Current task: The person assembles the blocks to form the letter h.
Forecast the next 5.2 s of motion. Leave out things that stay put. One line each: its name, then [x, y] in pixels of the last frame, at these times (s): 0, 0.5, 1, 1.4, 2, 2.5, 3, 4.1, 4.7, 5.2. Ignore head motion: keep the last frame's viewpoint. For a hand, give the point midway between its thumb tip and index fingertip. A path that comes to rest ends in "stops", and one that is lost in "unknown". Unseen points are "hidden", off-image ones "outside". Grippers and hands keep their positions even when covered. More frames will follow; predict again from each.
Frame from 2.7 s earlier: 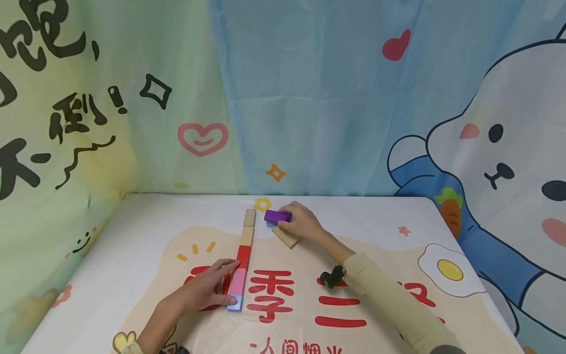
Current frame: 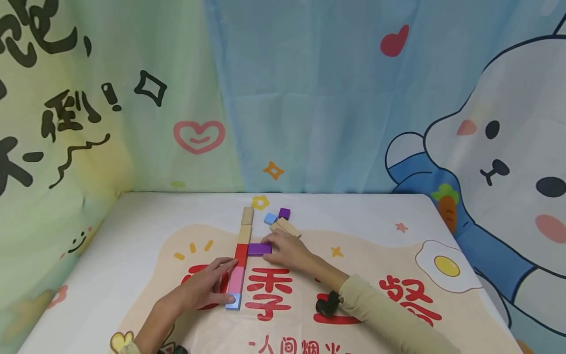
small purple cube: [284, 213] [284, 213] [284, 213] [284, 213] [284, 213] [284, 213] [285, 212] [286, 215] [279, 238] [277, 249]
right hand: [270, 249] [270, 249] [273, 240] [284, 225] [289, 217] [291, 210] [291, 212] [293, 216] [286, 237] [283, 248]

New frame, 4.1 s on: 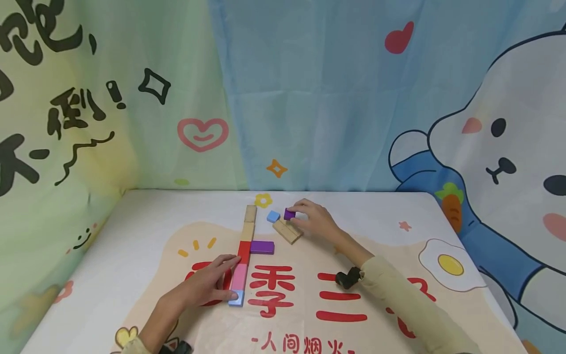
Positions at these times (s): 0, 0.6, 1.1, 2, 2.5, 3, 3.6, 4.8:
small purple cube: [289, 213] [282, 236] [280, 247] stops
right hand: [296, 214] [289, 235] [286, 246] [285, 248] [285, 247] [284, 234] [280, 218] [278, 217]

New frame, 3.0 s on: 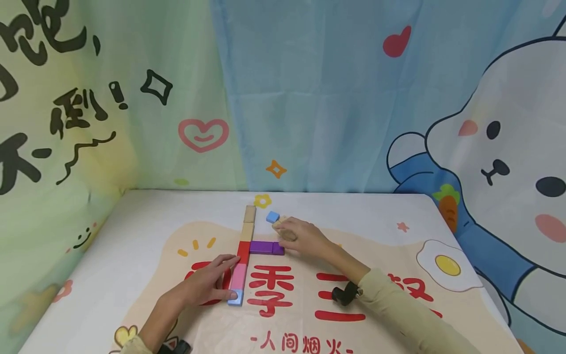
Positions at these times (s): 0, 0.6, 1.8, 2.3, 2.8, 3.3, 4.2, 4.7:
small light blue cube: [272, 216] [272, 216] [272, 217] [277, 221] [293, 251] stops
right hand: [284, 234] [280, 219] [278, 218] [282, 221] [297, 248] [295, 248] stops

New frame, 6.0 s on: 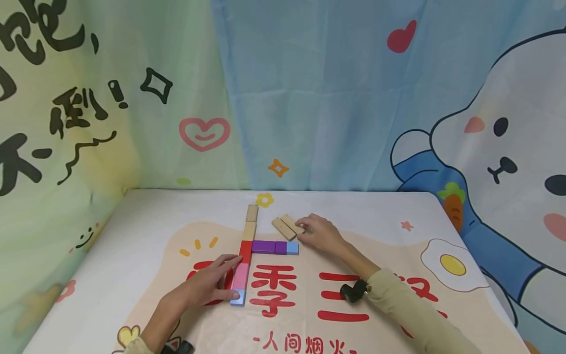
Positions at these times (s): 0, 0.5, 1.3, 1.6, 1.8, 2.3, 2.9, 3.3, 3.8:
long plain wooden block: [293, 224] [293, 225] [300, 223] [305, 241] [306, 251] [304, 256] stops
right hand: [303, 229] [298, 224] [301, 221] [306, 236] [306, 249] [304, 256] [304, 255] [303, 255] [306, 245]

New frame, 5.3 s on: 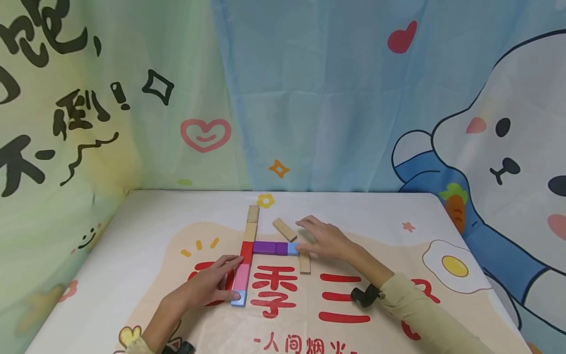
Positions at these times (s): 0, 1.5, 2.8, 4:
long plain wooden block: [285, 229] [284, 227] [306, 294] [306, 291]
right hand: [302, 233] [289, 228] [307, 290] [307, 284]

